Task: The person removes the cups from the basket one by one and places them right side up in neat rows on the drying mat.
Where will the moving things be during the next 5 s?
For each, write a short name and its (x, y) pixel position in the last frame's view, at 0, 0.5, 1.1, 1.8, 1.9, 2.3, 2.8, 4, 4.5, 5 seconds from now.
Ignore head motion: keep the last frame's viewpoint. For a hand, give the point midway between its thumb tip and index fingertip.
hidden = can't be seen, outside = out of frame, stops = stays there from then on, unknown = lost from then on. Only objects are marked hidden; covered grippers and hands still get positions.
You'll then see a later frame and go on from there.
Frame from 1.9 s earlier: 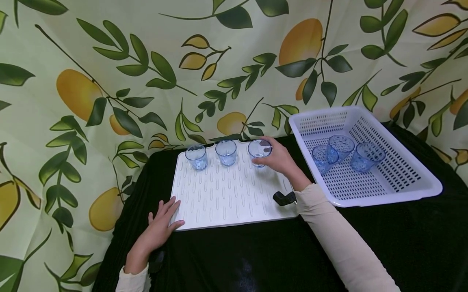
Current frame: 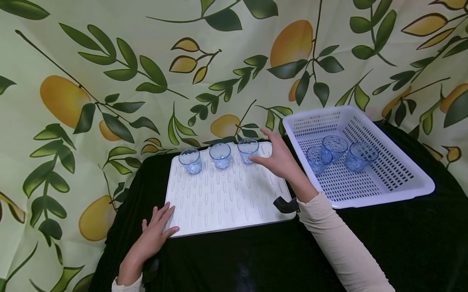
clear blue cup: (317, 159) (317, 159) (317, 159) (318, 159) (318, 159) (319, 160) (321, 152) (315, 149) (310, 150) (293, 152)
right hand: (258, 142) (277, 139) (309, 146) (318, 157) (319, 158) (320, 158) (321, 147) (314, 145) (307, 149) (289, 151)

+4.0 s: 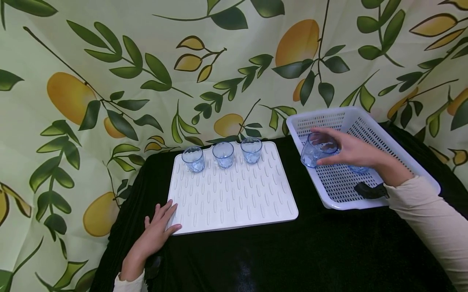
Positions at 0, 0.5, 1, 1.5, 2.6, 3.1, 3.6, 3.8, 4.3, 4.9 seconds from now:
clear blue cup: (319, 149) (314, 150) (297, 152) (274, 161) (234, 177) (217, 180) (203, 182) (198, 181) (189, 181) (192, 182)
right hand: (318, 146) (311, 149) (293, 151) (270, 161) (231, 180) (215, 183) (201, 183) (196, 182) (188, 182) (196, 183)

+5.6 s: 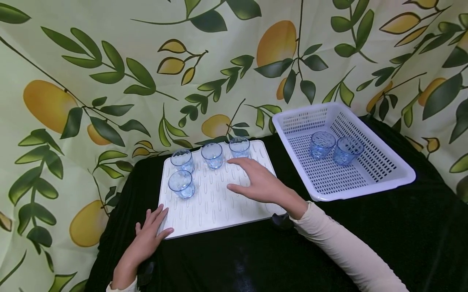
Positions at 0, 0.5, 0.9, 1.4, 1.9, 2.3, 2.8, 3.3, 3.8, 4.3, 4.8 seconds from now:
clear blue cup: (348, 151) (348, 151) (348, 151) (347, 151) (342, 157) (339, 161) (343, 157) (343, 157) (345, 155) (340, 157) (338, 156)
right hand: (229, 175) (301, 147) (337, 145) (351, 144) (351, 152) (348, 159) (348, 154) (343, 154) (347, 151) (341, 152) (340, 152)

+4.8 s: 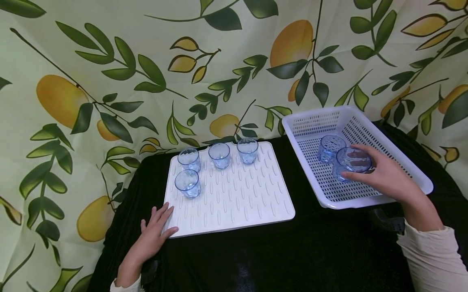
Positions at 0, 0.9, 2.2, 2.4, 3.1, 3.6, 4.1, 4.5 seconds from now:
clear blue cup: (352, 163) (335, 166) (299, 169) (291, 171) (266, 174) (254, 177) (246, 179) (232, 178)
right hand: (353, 158) (335, 161) (298, 166) (289, 169) (264, 172) (252, 177) (242, 179) (230, 179)

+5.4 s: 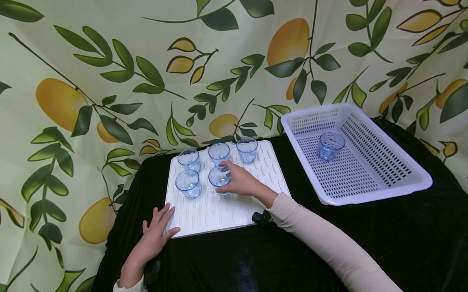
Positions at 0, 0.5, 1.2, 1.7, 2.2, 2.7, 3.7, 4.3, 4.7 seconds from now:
right hand: (218, 178) (218, 178) (245, 156) (293, 131) (328, 125) (331, 139) (332, 142) (328, 142) (324, 141)

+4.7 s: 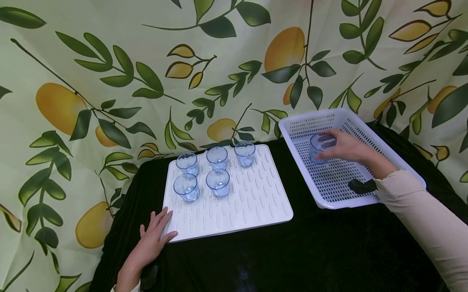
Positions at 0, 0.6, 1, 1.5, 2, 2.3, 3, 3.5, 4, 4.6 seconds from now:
clear blue cup: (322, 148) (315, 146) (314, 146) (312, 144) (302, 148) (296, 153) (286, 167) (270, 174) (259, 174) (252, 176)
right hand: (321, 145) (312, 143) (311, 142) (309, 141) (299, 145) (294, 151) (282, 166) (268, 173) (256, 174) (249, 174)

